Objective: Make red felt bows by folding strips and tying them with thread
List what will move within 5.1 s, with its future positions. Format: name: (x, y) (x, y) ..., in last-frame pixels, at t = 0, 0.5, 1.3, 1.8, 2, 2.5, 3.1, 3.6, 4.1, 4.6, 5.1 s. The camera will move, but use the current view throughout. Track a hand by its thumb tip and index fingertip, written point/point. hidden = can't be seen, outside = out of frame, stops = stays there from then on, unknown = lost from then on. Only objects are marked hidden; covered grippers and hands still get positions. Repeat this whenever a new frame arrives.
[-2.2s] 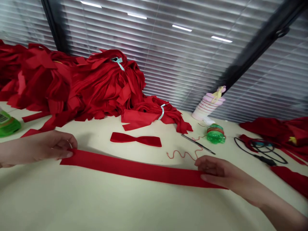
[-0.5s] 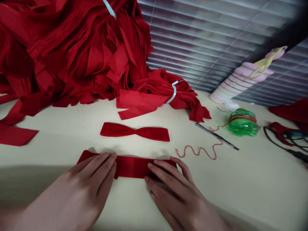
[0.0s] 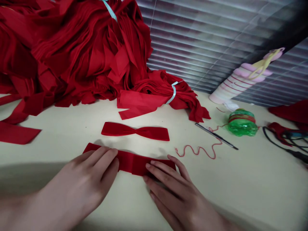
red felt strip: (130, 162) (133, 162) (134, 163) (134, 163) (137, 163) (137, 161) (138, 161) (133, 157) (133, 157) (133, 157) (135, 146)
left hand: (98, 171)/(113, 167) (118, 170)/(129, 166) (122, 162)/(130, 158) (127, 177)/(135, 170) (126, 173)/(134, 169) (127, 169)/(135, 163) (127, 170)/(135, 163) (138, 202)/(141, 175) (138, 203)/(141, 174) (129, 210)/(139, 171) (135, 195)/(143, 159)
right hand: (157, 191)/(144, 181) (157, 190)/(143, 180) (156, 190)/(143, 179) (157, 190)/(143, 177) (156, 190)/(143, 176) (155, 190)/(145, 175) (155, 189)/(144, 173) (155, 189)/(145, 173) (155, 189)/(146, 173) (155, 190)/(149, 173) (156, 182)/(151, 158)

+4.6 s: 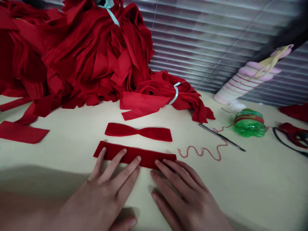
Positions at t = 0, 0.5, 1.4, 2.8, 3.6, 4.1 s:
red felt strip: (135, 157) (137, 146) (137, 145) stops
left hand: (132, 209)/(141, 171) (137, 194)/(146, 159) (138, 194)/(145, 157) (138, 195)/(146, 158) (136, 193)/(146, 159) (136, 192)/(145, 157)
right hand: (158, 190)/(151, 173) (158, 182)/(154, 158) (160, 181)/(161, 152) (158, 180)/(156, 154) (159, 180)/(158, 153) (159, 179)/(159, 153)

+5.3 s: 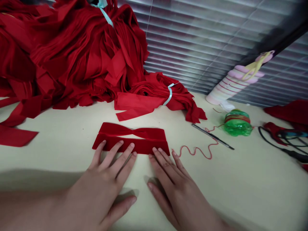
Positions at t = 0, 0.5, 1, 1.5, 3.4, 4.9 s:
red felt strip: (131, 145) (131, 145) (132, 148) (132, 152) stops
metal utility knife: (213, 136) (213, 136) (213, 136) (211, 133) (205, 182) (206, 205)
long red spool thread: (197, 149) (197, 149) (197, 149) (197, 149) (162, 178) (158, 176)
left hand: (131, 196)/(139, 158) (131, 194)/(140, 158) (128, 193)/(140, 163) (176, 191)/(188, 180) (113, 193)/(108, 198) (99, 195)/(93, 200)
right hand: (153, 182)/(149, 157) (157, 178)/(152, 156) (231, 142)/(231, 136) (217, 140)/(212, 139) (178, 166)/(167, 165) (181, 191)/(183, 190)

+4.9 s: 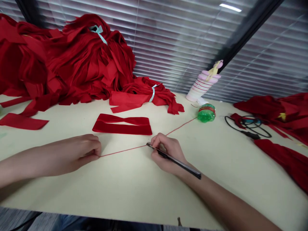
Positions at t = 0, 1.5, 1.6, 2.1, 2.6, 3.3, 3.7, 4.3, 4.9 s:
metal utility knife: (173, 160) (179, 147) (185, 142) (180, 136) (181, 135) (174, 136) (172, 132) (178, 130) (173, 134)
long red spool thread: (142, 147) (169, 132) (171, 131) (184, 125) (182, 128) (176, 131) (183, 124) stops
left hand: (98, 157)/(93, 162) (148, 129)/(147, 132) (149, 130)/(147, 133) (151, 129)/(148, 132) (146, 146)/(157, 127) (161, 141)/(152, 140) (156, 130)/(155, 139) (154, 129)/(153, 134) (154, 129)/(151, 137)
right hand: (156, 152)/(156, 150) (160, 146)/(159, 148) (164, 141)/(160, 147) (169, 126)/(157, 140) (163, 135)/(159, 135) (162, 130)/(163, 136) (169, 124)/(168, 133) (174, 121)/(168, 131) (175, 122)/(164, 135)

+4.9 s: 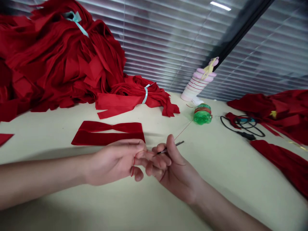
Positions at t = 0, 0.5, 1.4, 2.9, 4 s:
metal utility knife: (168, 149) (166, 153) (160, 157) (171, 178) (187, 184)
long red spool thread: (179, 135) (185, 134) (180, 135) (166, 143) (169, 138)
left hand: (145, 145)/(141, 157) (150, 150)/(149, 160) (142, 158)/(123, 157) (138, 157)/(126, 152) (140, 155)/(126, 150)
right hand: (170, 134)/(157, 149) (160, 139)/(157, 156) (149, 150)/(151, 170) (140, 174)/(151, 206) (170, 180)/(199, 215)

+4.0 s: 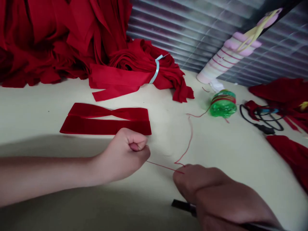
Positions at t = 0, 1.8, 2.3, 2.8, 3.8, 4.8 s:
red felt strip: (106, 126) (112, 128) (112, 128) (112, 127) (107, 128) (108, 129)
metal utility knife: (221, 218) (198, 125) stops
long red spool thread: (191, 138) hidden (195, 128) stops
short red thread piece: (163, 166) (144, 181) stops
left hand: (145, 151)/(128, 147) (105, 130)/(105, 134) (104, 131)/(106, 134) (106, 132)/(109, 131) (106, 131)/(108, 127) (102, 127)/(106, 131)

